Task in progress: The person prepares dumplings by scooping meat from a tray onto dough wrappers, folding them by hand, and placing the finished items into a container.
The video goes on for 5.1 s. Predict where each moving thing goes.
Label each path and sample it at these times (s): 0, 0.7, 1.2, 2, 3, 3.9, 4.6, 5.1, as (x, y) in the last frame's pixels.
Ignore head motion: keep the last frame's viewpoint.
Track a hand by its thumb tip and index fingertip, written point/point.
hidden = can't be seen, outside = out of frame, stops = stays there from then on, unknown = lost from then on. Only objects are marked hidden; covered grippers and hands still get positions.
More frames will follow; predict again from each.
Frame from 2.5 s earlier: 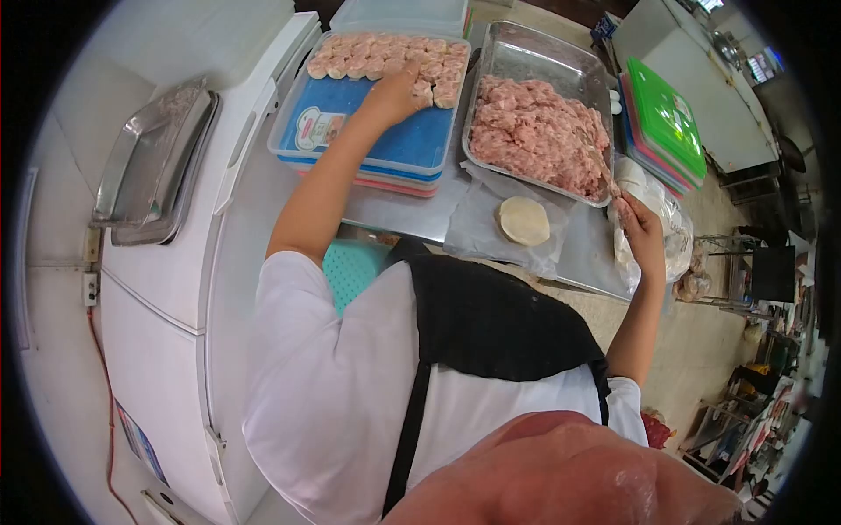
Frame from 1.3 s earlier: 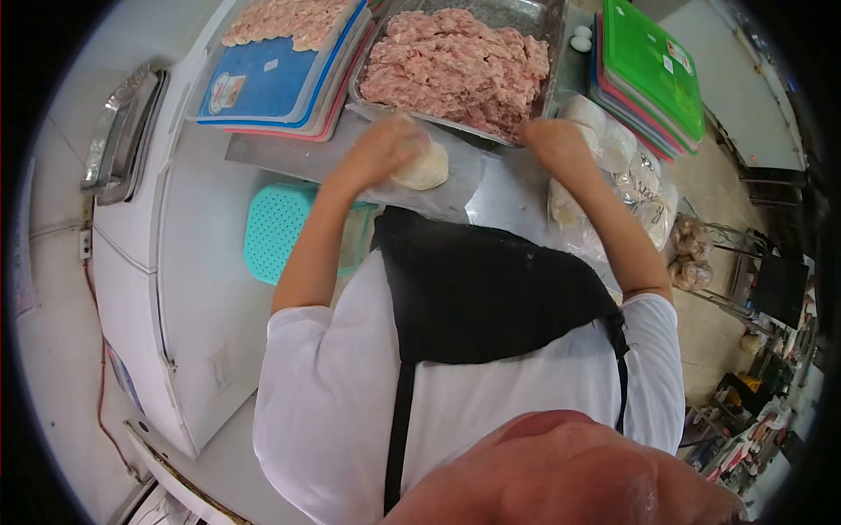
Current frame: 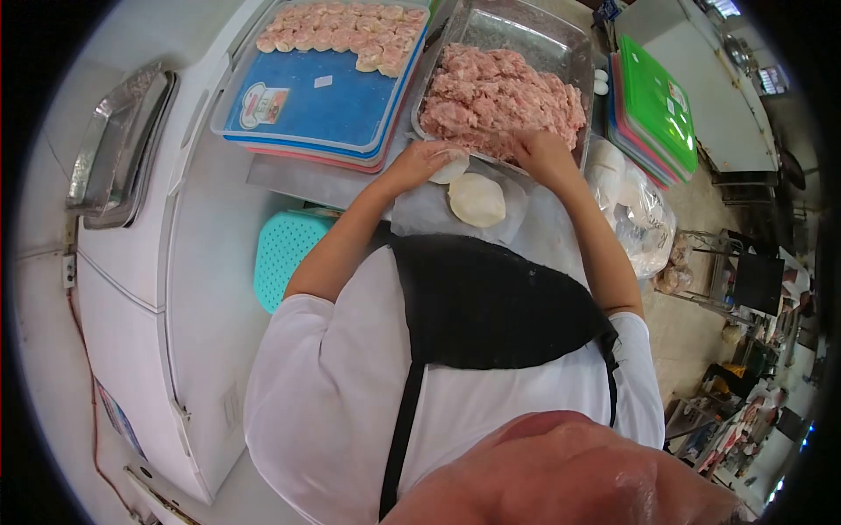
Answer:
metal spreading knife: (503, 142) (510, 149) (499, 141) (550, 112) (590, 145) (544, 128) (490, 157) (579, 204)
round dumpling wrapper: (448, 167) (436, 156) (439, 166) (509, 88) (557, 122) (484, 110) (320, 80) (351, 58)
left hand: (453, 156)/(462, 153) (437, 138)/(446, 142) (443, 152)/(445, 152) (464, 53)/(502, 54) (575, 159)/(576, 120) (501, 140)/(496, 89) (332, 107)/(333, 76) (357, 65)/(347, 31)
right hand: (514, 143)/(518, 143) (510, 144)/(508, 138) (498, 143)/(508, 140) (573, 137)/(569, 122) (624, 177)/(614, 161) (591, 167)/(586, 143) (500, 183)/(505, 164) (583, 236)/(575, 223)

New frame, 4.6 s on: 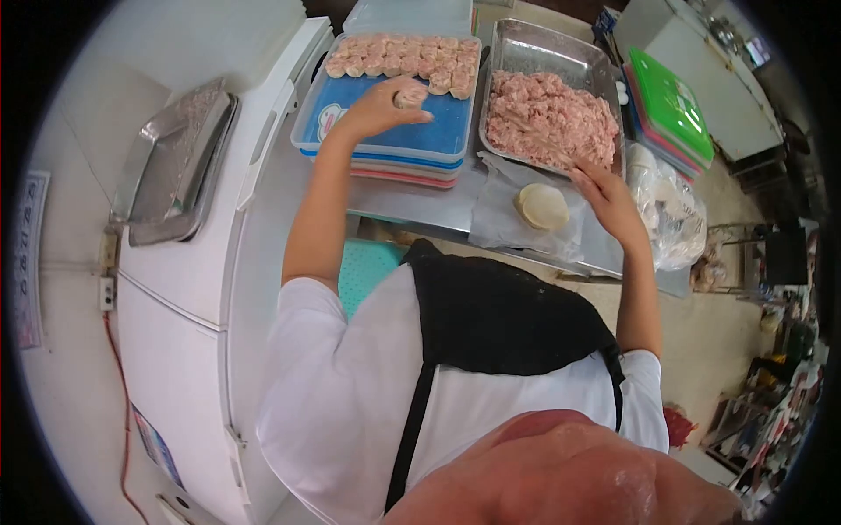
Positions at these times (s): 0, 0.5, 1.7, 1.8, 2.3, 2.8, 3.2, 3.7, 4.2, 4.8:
metal spreading knife: (565, 156) (632, 194) (613, 179) (629, 178) (618, 182) (616, 140) (595, 126) (606, 120) (604, 141) (633, 142)
round dumpling wrapper: (410, 96) (423, 82) hidden hidden hidden hidden hidden hidden hidden hidden
round dumpling wrapper: hidden hidden (562, 201) (558, 203) (564, 208) (573, 133) (545, 112) (547, 101) (586, 126) (596, 123)
left hand: (425, 119)/(419, 94) (429, 88)/(416, 58) (562, 214)/(564, 199) (556, 210)/(556, 200) (578, 194)/(573, 190) (561, 113)/(568, 112) (516, 76)/(538, 79) (536, 72)/(541, 69) (598, 142)/(592, 114) (610, 138)/(605, 110)
right hand: (578, 176)/(576, 163) (641, 220)/(631, 211) (621, 188)/(622, 189) (640, 181)/(640, 181) (624, 183)/(630, 190) (627, 149)/(617, 161) (622, 151)/(620, 143) (637, 144)/(630, 131) (631, 156)/(620, 148) (657, 155)/(644, 151)

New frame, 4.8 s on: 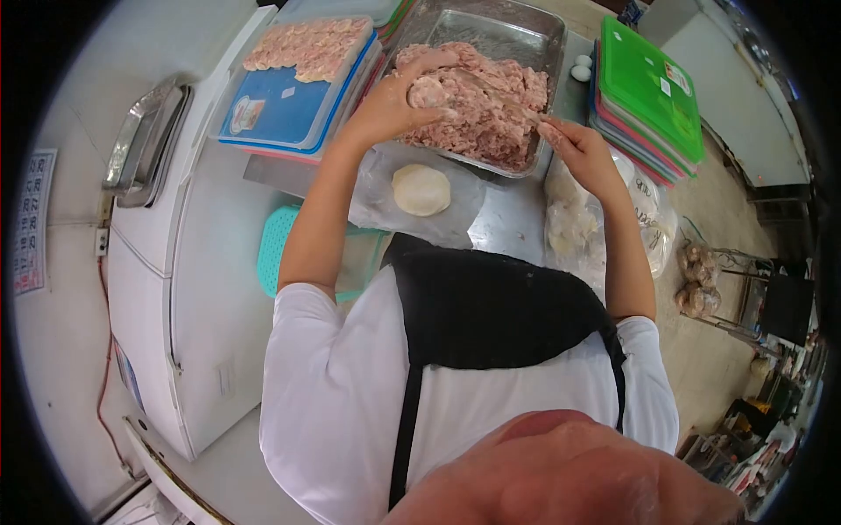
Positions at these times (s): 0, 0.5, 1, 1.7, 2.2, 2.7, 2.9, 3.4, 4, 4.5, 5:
metal spreading knife: (513, 113) (437, 89) (415, 130) (516, 155) (519, 161) (500, 151) (499, 157) (469, 62) (456, 83) (480, 91) (470, 102)
round dumpling wrapper: (427, 93) (366, 94) (264, 87) (292, 68) hidden hidden hidden hidden hidden hidden hidden
round dumpling wrapper: hidden hidden hidden hidden (428, 188) (428, 186) (417, 172) (449, 82) (426, 74) (439, 83) (423, 95)
left hand: (447, 108)/(449, 75) (376, 119)/(382, 85) (269, 105)/(267, 77) (298, 78)/(301, 47) (420, 203)/(426, 183) (420, 197)/(423, 189) (403, 165)/(406, 163) (417, 51)/(449, 48) (398, 30)/(443, 43) (452, 105)/(472, 63) (447, 101)/(438, 84)
right hand: (547, 130)/(537, 125) (494, 114)/(488, 97) (426, 152)/(436, 135) (543, 174)/(563, 184) (533, 167)/(538, 168) (512, 158)/(516, 158) (507, 159)/(517, 166) (494, 102)/(499, 89) (494, 131)/(495, 106) (523, 129)/(522, 131) (512, 130)/(506, 109)

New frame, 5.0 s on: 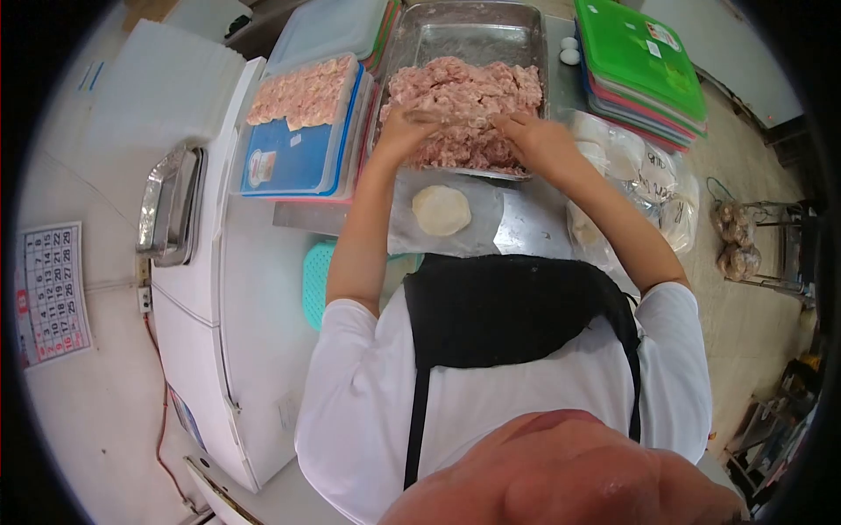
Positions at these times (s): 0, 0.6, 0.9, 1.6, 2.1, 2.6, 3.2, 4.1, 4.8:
metal spreading knife: (463, 118) (459, 119) (355, 123) (479, 172) (535, 144) (517, 159) (514, 167) (504, 162) (471, 104)
round dumpling wrapper: (419, 119) (402, 124) (317, 140) (279, 131) hidden hidden hidden hidden hidden
round dumpling wrapper: hidden hidden hidden hidden hidden (438, 204) (400, 152) (380, 102) (426, 114)
left hand: (442, 120)/(431, 105) (419, 138)/(417, 113) (338, 146)/(330, 118) (285, 136)/(270, 113) (331, 143)/(324, 110) (438, 213)/(439, 203) (392, 150)/(396, 139) (337, 92)/(375, 81) (372, 96)/(412, 78)
right hand: (509, 136)/(499, 116) (506, 140)/(502, 123) (404, 147)/(403, 123) (482, 182)/(494, 169) (555, 137)/(566, 141) (529, 151)/(532, 154) (526, 171)/(530, 171) (505, 168)/(522, 170) (516, 124)/(516, 109)

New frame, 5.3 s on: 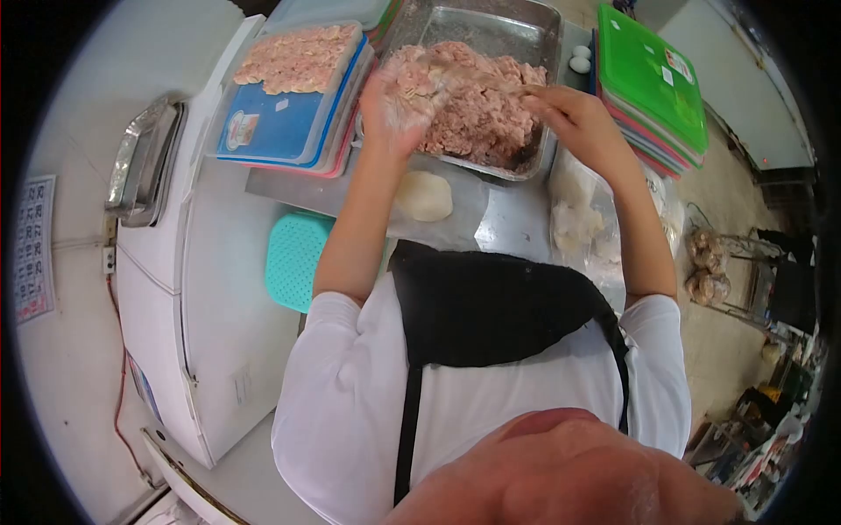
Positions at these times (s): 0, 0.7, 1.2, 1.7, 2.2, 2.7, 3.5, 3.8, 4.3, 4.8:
metal spreading knife: (486, 84) (464, 110) (405, 114) (287, 103) (502, 164) (538, 157) (533, 161) (546, 165) stops
stack of round dough wrappers: (424, 196) (424, 196) (424, 196) (424, 196) (424, 196) (424, 196) (424, 189) (418, 186) (407, 158) (407, 123)
round dumpling wrapper: (413, 87) (420, 101) (343, 113) (236, 120) (250, 96) (249, 91) hidden hidden hidden hidden
left hand: (390, 59)/(413, 49) (441, 117)/(430, 91) (361, 137)/(375, 102) (248, 137)/(254, 105) (253, 103)/(246, 78) (265, 99)/(260, 67) (430, 202)/(423, 175) (409, 197)/(406, 181) (376, 156)/(401, 149) (306, 111)/(384, 110)
right hand: (533, 105)/(528, 93) (506, 128)/(503, 110) (438, 141)/(438, 126) (278, 127)/(285, 109) (461, 174)/(477, 168) (539, 161)/(563, 171) (545, 172)/(547, 170) (493, 181)/(491, 174) (403, 154)/(407, 131) (399, 121)/(396, 95)

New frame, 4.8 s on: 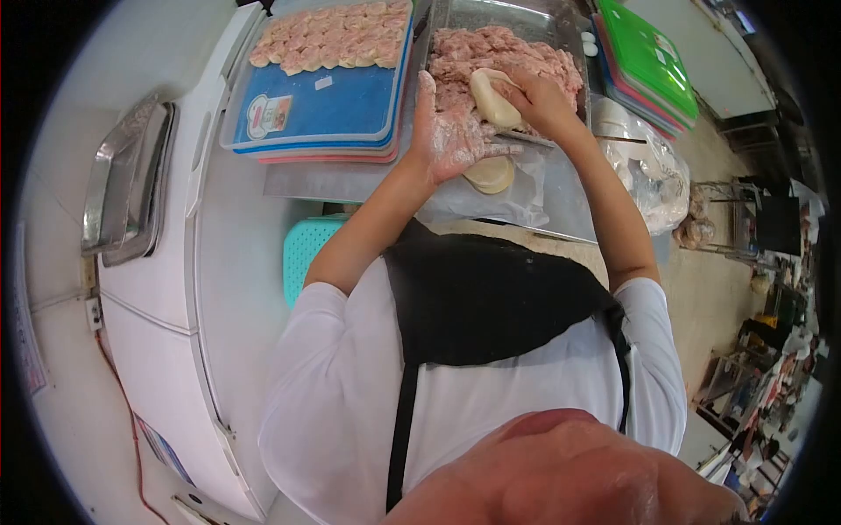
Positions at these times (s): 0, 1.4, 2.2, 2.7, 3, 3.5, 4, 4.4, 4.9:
stack of round dough wrappers: (495, 98) (448, 148) (458, 131) (509, 136) (516, 132) (477, 172) (477, 166) (495, 169) (496, 167)
scrap of dough wrapper: hidden (555, 187) (550, 192) (547, 194) (547, 194) (547, 194) (558, 188) (596, 166) (646, 197)
left hand: (418, 72)/(499, 81) (455, 152)/(443, 136) (420, 80)/(495, 87) (458, 84)/(521, 100) (460, 90)/(522, 108) (434, 112)/(448, 105) (452, 155)/(451, 145) (494, 162)/(496, 145) (494, 176)/(495, 154)
right hand: (499, 95)/(490, 70) (548, 174)/(540, 164) (447, 166)/(440, 145) (518, 136)/(504, 107) (515, 130)/(516, 110) (516, 156)/(517, 145) (554, 187)/(558, 183) (598, 166)/(601, 164) (643, 200)/(644, 202)

